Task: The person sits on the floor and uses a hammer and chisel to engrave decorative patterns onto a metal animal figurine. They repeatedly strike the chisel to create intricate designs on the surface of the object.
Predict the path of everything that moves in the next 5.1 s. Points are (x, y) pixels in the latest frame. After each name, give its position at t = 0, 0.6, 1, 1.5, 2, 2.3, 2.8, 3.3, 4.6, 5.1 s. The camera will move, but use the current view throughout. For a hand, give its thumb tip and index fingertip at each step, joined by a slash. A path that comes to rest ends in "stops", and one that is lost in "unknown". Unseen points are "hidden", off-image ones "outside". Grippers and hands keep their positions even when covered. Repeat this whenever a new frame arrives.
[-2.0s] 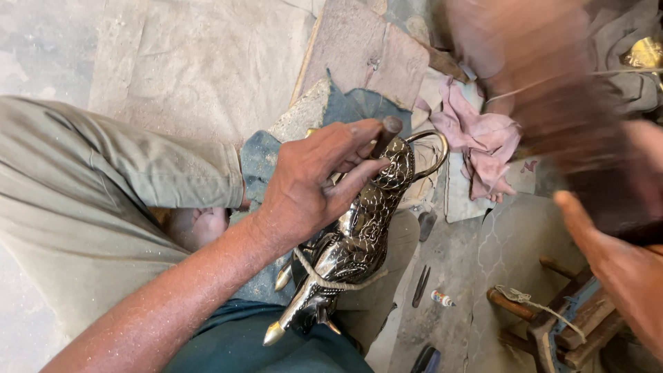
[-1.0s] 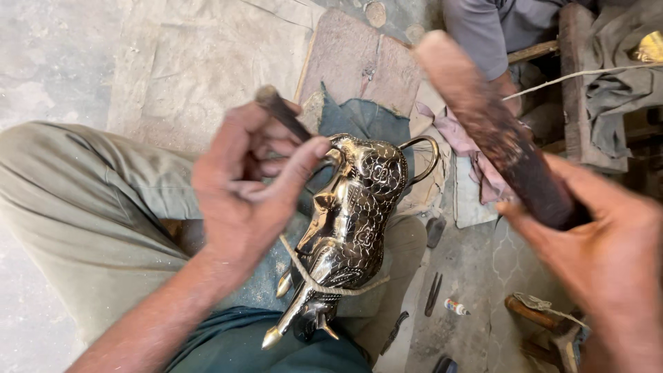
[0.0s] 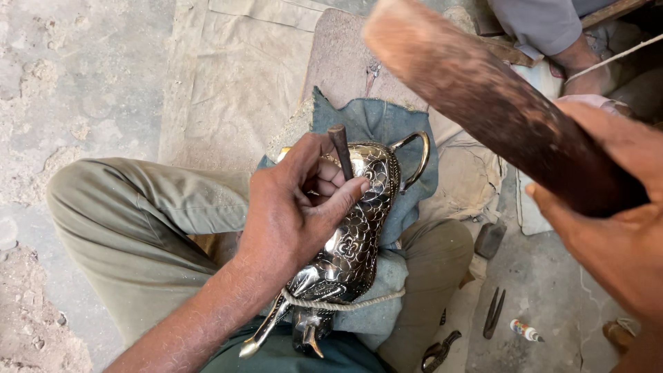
dark metal chisel: (343, 155) (352, 154) (350, 152) (357, 158) (362, 169) (363, 172) (370, 176) (382, 185) (402, 212) (402, 213)
wooden mallet stick: (497, 109) (519, 49) (429, 98) (446, 67) (445, 86) (435, 147) (451, 160) (463, 170) (489, 230) (460, 237)
engraved brass bull figurine: (347, 236) (351, 236) (347, 234) (347, 240) (345, 244) (338, 249) (339, 250) (339, 253) (331, 244) (327, 246)
left hand: (359, 188)/(342, 164) (363, 188)/(352, 150) (364, 190)/(353, 154) (365, 195)/(356, 158) (364, 205)/(361, 167) (362, 206)/(359, 166) (365, 207)/(367, 166) (370, 216)/(377, 179) (384, 239)/(408, 202) (375, 233)/(406, 201)
right hand: (539, 182)/(548, 119) (509, 116)/(493, 50) (499, 136)/(461, 75) (499, 132)/(476, 74) (487, 167)/(470, 99) (491, 175)/(477, 120) (494, 199)/(484, 146) (497, 215)/(504, 155) (467, 278)/(484, 243) (459, 295)/(473, 263)

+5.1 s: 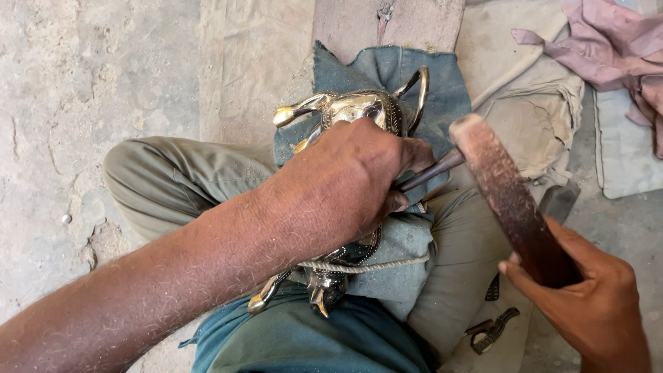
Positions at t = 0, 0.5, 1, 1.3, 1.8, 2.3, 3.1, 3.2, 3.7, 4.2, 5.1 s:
dark metal chisel: (427, 173) (432, 188) (433, 194) (435, 201) (444, 221) (311, 100) (451, 200) (451, 209) (453, 218) (460, 197) (436, 169)
wooden mallet stick: (513, 202) (547, 208) (538, 236) (576, 236) (599, 290) (502, 281) (588, 294) (559, 306) (618, 321) (583, 273) (628, 225)
engraved brass bull figurine: (349, 212) (352, 212) (354, 211) (355, 212) (358, 213) (353, 195) (359, 212) (360, 212) (361, 215) (366, 216) (367, 214)
left hand: (397, 196)/(431, 160) (407, 220)/(441, 182) (412, 225)/(444, 188) (404, 234)/(434, 197) (406, 243)/(449, 212) (311, 141)/(319, 100) (420, 203)/(476, 186) (416, 216)/(477, 198) (406, 223)/(468, 213) (414, 213)/(472, 185) (408, 203)/(455, 145)
right hand: (511, 267)/(530, 231) (517, 271)/(542, 239) (496, 280)/(515, 258) (485, 273)/(505, 256) (495, 290)/(520, 279) (469, 282)/(481, 269) (461, 312)/(491, 293) (450, 317)/(481, 301) (495, 340)/(519, 324) (507, 323)/(523, 309) (613, 288)/(642, 280)

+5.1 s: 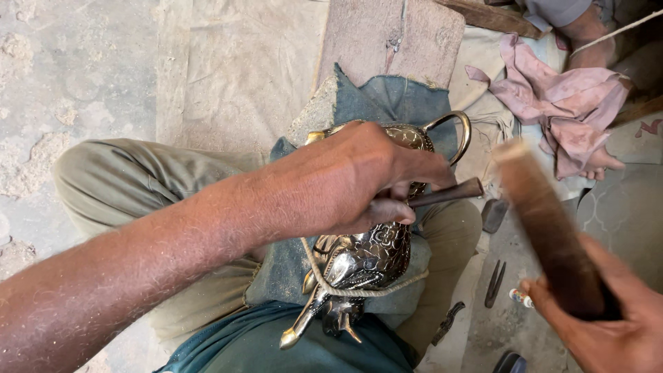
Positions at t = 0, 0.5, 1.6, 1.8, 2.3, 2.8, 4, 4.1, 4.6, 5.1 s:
dark metal chisel: (442, 195) (426, 198) (389, 177) (378, 175) (365, 183) (391, 182) (454, 269) (456, 267) (463, 283) (472, 294)
wooden mallet stick: (551, 233) (552, 218) (586, 74) (469, 79) (429, 125) (545, 69) (530, 321) (545, 331) (563, 346) (551, 357)
engraved brass bull figurine: (371, 233) (373, 233) (389, 227) (389, 228) (392, 224) (384, 222) (364, 226) (365, 225) (368, 225) (380, 229)
left hand: (415, 224)/(460, 175) (404, 227)/(428, 178) (392, 217)/(383, 166) (388, 219)/(374, 169) (378, 223)/(366, 190) (390, 222)/(386, 175) (413, 280)/(470, 256) (420, 284)/(480, 255) (420, 292)/(486, 280) (426, 295)/(502, 290)
right hand: (542, 283)/(562, 276) (563, 274)/(591, 256) (548, 194)/(542, 129) (527, 151)/(516, 106) (491, 133)/(447, 83) (534, 154)/(540, 106) (466, 349)/(483, 344) (473, 353)/(490, 346) (478, 355)/(495, 356) outside/(522, 368)

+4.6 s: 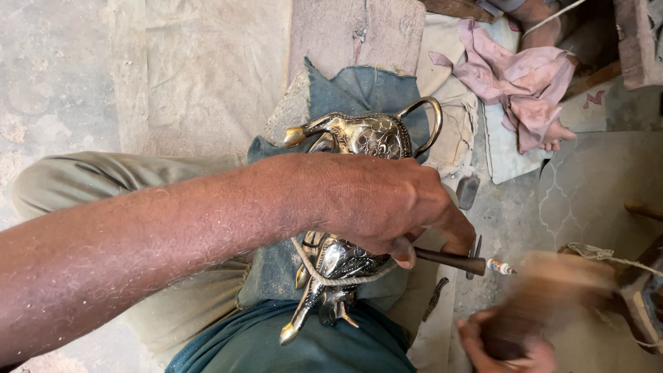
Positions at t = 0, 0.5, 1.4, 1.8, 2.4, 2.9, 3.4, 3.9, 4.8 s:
dark metal chisel: (446, 259) (456, 269) (460, 278) (462, 282) (446, 278) (416, 192) (426, 224) (422, 225) (421, 221)
wooden mallet stick: (539, 306) (529, 316) (565, 334) outside (543, 332) (478, 281) (535, 274) (558, 283) (551, 297)
engraved brass bull figurine: (352, 216) (364, 217) (370, 218) (374, 216) (367, 215) (362, 218) (349, 214) stops
left hand: (408, 273)/(468, 254) (414, 275)/(482, 261) (416, 281)/(483, 275) (421, 283)/(493, 280) (409, 278)/(468, 277) (396, 223)/(440, 173) (398, 247)/(440, 209) stops
right hand: (466, 325)/(480, 323) (494, 340)/(505, 331) (541, 346)/(556, 350) (549, 348)/(565, 344) (526, 317)/(545, 310) (445, 297)/(457, 274) (450, 299)/(476, 280) (486, 305)/(512, 284) (495, 291)/(526, 281)

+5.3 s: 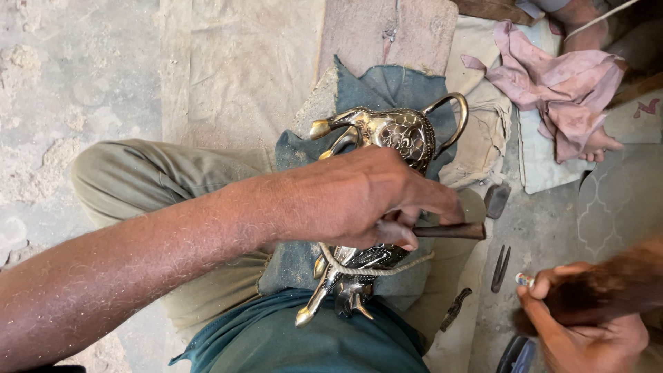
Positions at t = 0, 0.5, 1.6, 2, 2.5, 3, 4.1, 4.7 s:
dark metal chisel: (446, 231) (444, 221) (435, 217) (441, 227) (436, 223) (328, 175) (318, 275) (260, 175)
wooden mallet stick: (601, 290) (559, 248) (587, 245) (608, 270) (610, 246) (586, 273) hidden hidden
engraved brass bull figurine: (375, 207) (379, 209) (380, 207) (384, 208) (383, 208) (377, 206) (377, 181) (358, 165)
loop of pale rope: (357, 271) (357, 271) (357, 271) (357, 271) (357, 271) (357, 271) (357, 271) (339, 225)
left hand: (415, 252)/(460, 212) (417, 248)/(460, 203) (408, 242)/(446, 200) (410, 250)/(459, 210) (409, 252)/(450, 210) (323, 230)/(320, 212) (350, 273)/(335, 258) (278, 203)/(270, 192)
right hand: (525, 290)/(547, 278) (508, 294)/(521, 272) (508, 284)/(531, 253) (532, 283)/(550, 259) (524, 285)/(537, 258) (505, 282)/(532, 259) (375, 248)/(387, 211) (365, 256)/(369, 224)

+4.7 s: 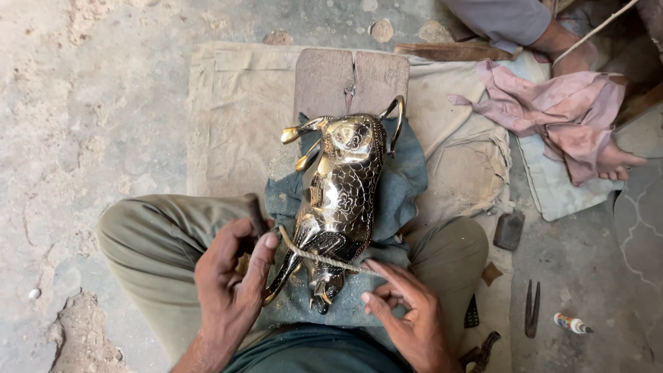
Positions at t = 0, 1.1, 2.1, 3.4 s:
dark metal chisel: (256, 218) (280, 144) hidden (285, 256)
engraved brass bull figurine: (342, 202) (351, 205) (332, 237) (342, 221)
loop of pale rope: (326, 259) (346, 267) (330, 267) (343, 258)
blue denim cloth: (394, 197) (360, 120) (355, 181) (355, 181)
left hand: (272, 242)/(266, 232) (318, 149)/(294, 97) (308, 277)/(301, 229) (310, 260)/(303, 224)
right hand: (370, 295)/(374, 261) (399, 161)/(417, 123) (351, 256)/(368, 218) (428, 280)/(420, 252)

